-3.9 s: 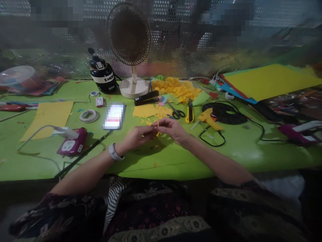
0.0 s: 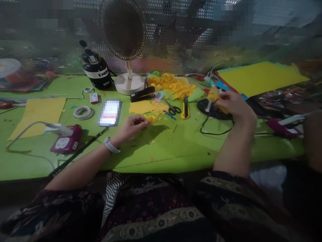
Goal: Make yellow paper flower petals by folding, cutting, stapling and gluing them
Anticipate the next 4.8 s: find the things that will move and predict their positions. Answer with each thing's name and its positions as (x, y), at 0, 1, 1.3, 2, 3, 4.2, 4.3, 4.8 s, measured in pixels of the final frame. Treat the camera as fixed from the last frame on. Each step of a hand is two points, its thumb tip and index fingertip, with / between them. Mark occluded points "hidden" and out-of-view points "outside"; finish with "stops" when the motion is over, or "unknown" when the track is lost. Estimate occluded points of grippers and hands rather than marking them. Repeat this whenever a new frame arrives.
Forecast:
folded yellow paper petals: (150, 120) (140, 112) stops
left hand: (149, 123)/(147, 124) (144, 117)/(137, 115) stops

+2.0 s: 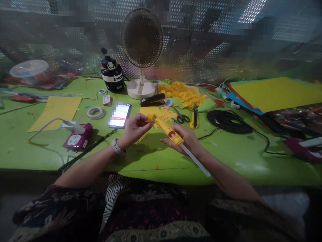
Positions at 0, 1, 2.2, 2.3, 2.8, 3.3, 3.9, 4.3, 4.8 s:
yellow hot glue gun: (169, 130) (169, 130) (169, 129) (170, 129) (170, 129) (189, 113) (208, 132) (207, 134) (210, 135)
folded yellow paper petals: (150, 118) (151, 118) (151, 118) (151, 118) (151, 117) (158, 122) (159, 133) (161, 137) (160, 137)
left hand: (154, 125)/(148, 122) (153, 124)/(147, 122) (153, 125)/(148, 122) (153, 125)/(148, 122) (154, 123)/(147, 122) (154, 122)/(151, 124) (157, 135)/(155, 137) (155, 139)/(153, 139) (155, 139)/(153, 139)
right hand: (159, 141)/(174, 137) (159, 141)/(174, 138) (161, 139)/(174, 137) (161, 139)/(174, 137) (160, 140)/(174, 137) (179, 121)/(187, 117) (202, 136)/(208, 133) (206, 139)/(206, 131) (179, 139)/(180, 141)

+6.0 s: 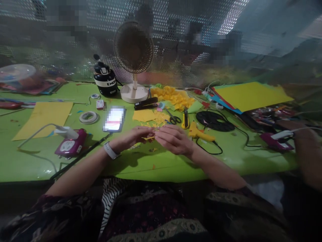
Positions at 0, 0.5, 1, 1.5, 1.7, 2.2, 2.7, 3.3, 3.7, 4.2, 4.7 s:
thin yellow paper strip: hidden (152, 133) (154, 125) (157, 122) (159, 131) (155, 126) (152, 125) (150, 123) (151, 126) stops
left hand: (154, 127)/(155, 134) (154, 133)/(154, 133) (152, 129)/(155, 128) (152, 131)/(156, 124) (156, 134)/(159, 136) (152, 126)/(151, 128) (151, 125)/(150, 127) (149, 124)/(149, 127) (150, 125)/(150, 128) stops
right hand: (159, 140)/(153, 141) (157, 137)/(150, 137) (161, 130)/(161, 123) (163, 127)/(160, 127) (161, 131)/(159, 129) (161, 124)/(160, 117) (172, 124)/(171, 122) (170, 123)/(169, 122) stops

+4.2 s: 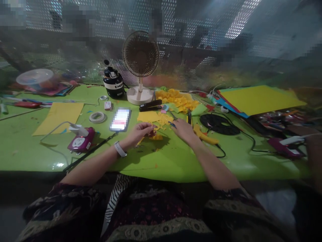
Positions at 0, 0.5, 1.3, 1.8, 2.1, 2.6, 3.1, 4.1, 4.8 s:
blue-handled needle tool: (173, 125) (173, 125) (175, 121) (166, 124) (167, 127) (173, 123) (171, 123) (165, 129) (161, 130)
left hand: (155, 128)/(154, 130) (155, 128)/(155, 130) (156, 128)/(156, 129) (159, 135)/(158, 136) (159, 138)/(158, 139) (158, 132)/(156, 134) (158, 130)/(155, 132) (155, 125)/(154, 126) (155, 125)/(152, 126)
right hand: (172, 126)/(172, 125) (172, 127)/(172, 126) (174, 123)/(175, 123) (162, 129)/(161, 129) (156, 130)/(161, 131) (161, 123)/(168, 126) (161, 123)/(168, 126) (159, 128)/(161, 132) (157, 129)/(158, 134)

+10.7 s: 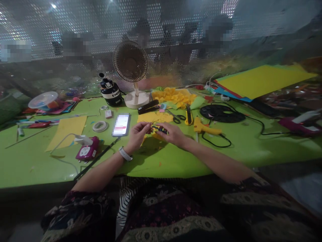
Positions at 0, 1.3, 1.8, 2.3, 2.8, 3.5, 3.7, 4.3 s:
blue-handled needle tool: (162, 129) (161, 128) (161, 128) (161, 127) (161, 129) (167, 120) stops
left hand: (152, 125)/(150, 126) (153, 127)/(151, 126) (152, 126)/(150, 127) (150, 124)/(148, 124) (148, 122)/(147, 123) (150, 125)/(150, 128) (154, 129)/(152, 132) (155, 128)/(157, 128)
right hand: (156, 132)/(153, 126) (158, 130)/(153, 127) (157, 130)/(154, 128) (158, 129)/(154, 127) (157, 131)/(155, 129) (164, 122)/(163, 122) (160, 127)/(158, 125) (158, 127)/(161, 127)

